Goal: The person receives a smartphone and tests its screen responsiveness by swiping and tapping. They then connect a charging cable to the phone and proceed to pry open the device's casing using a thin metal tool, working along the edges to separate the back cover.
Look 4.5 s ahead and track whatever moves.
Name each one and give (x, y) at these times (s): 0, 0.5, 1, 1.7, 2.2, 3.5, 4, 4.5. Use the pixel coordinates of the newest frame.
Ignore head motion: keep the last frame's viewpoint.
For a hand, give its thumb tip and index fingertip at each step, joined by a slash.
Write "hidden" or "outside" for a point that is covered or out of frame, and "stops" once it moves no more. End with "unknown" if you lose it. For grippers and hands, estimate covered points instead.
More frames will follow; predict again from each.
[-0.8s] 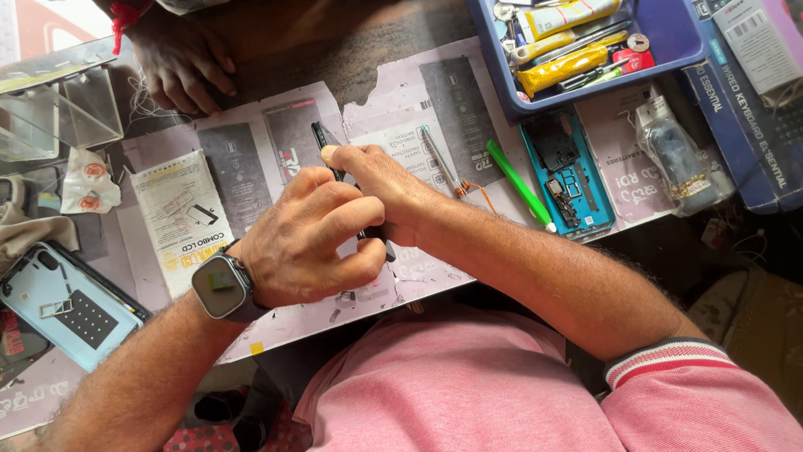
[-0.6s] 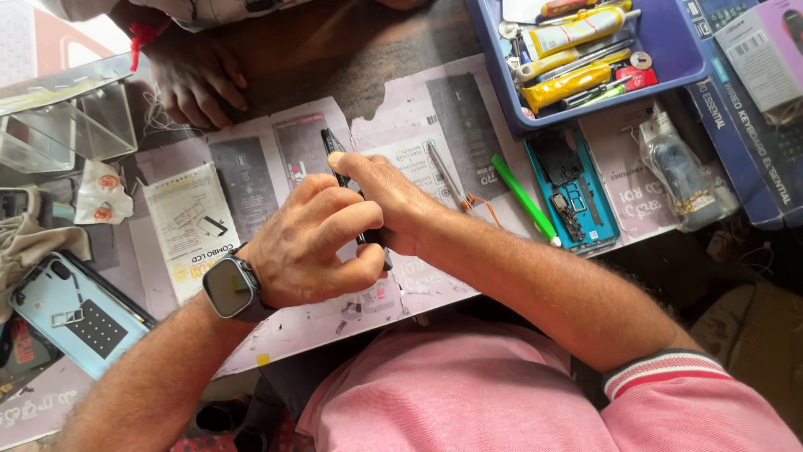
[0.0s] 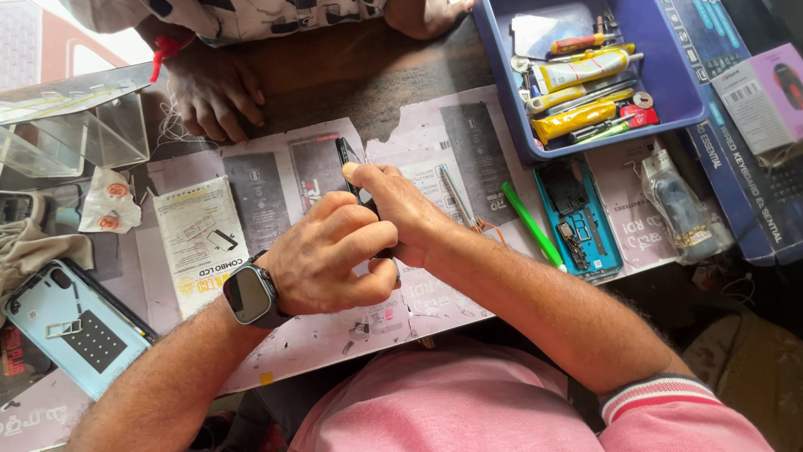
black smartphone: (366, 208) (366, 208) (366, 208) (373, 216) (363, 217) (371, 258) (371, 260) (373, 251)
left hand: (374, 259)/(376, 274) (373, 259)/(378, 280) (376, 270)/(381, 283) (345, 189)/(332, 138) (338, 236)/(341, 150) (363, 274)/(331, 232) (362, 277)/(323, 232) (370, 261)/(332, 213)
right hand: (351, 168)/(348, 188) (349, 165)/(345, 186) (354, 168)/(357, 179) (364, 202)/(358, 142) (364, 264)/(358, 156) (407, 299)/(364, 192) (412, 303)/(365, 198) (411, 290)/(362, 196)

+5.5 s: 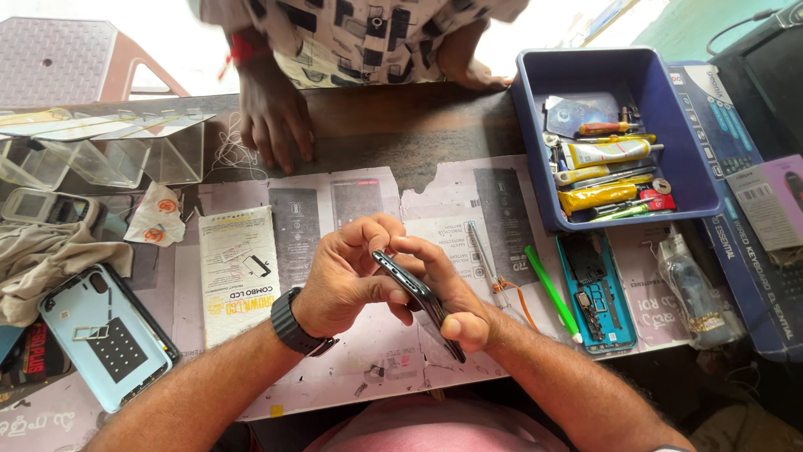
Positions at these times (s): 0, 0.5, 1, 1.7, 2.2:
black smartphone: (419, 301) (417, 291) (387, 275) (405, 324) (387, 313)
left hand: (400, 290)/(382, 261) (394, 268)/(395, 247) (370, 276)/(350, 249) (440, 363)/(440, 358) (420, 350)/(411, 337)
right hand: (451, 327)/(395, 239) (446, 299)/(385, 232) (402, 291)/(379, 279) (429, 288)/(413, 299) (431, 326)/(394, 310)

